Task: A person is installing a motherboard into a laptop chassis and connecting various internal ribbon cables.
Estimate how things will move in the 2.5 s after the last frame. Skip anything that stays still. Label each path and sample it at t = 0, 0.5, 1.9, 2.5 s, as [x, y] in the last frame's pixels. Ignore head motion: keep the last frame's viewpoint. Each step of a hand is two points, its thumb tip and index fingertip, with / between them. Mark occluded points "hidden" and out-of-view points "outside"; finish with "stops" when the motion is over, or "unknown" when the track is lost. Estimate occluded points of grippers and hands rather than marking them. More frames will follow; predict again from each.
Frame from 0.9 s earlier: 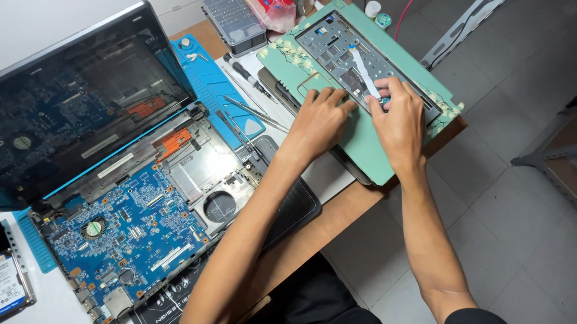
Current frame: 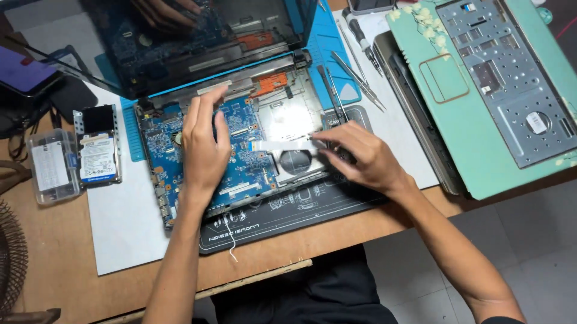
small circuit board with white ribbon cable: [298, 145] [309, 156] [282, 121] [277, 114]
left hand: [216, 114]/[228, 87] [274, 148]/[279, 133] [287, 120]/[286, 107] [292, 123]/[274, 107]
right hand: [322, 152]/[313, 139] [365, 124]/[353, 121] [297, 129]/[301, 128] [294, 111]/[294, 92]

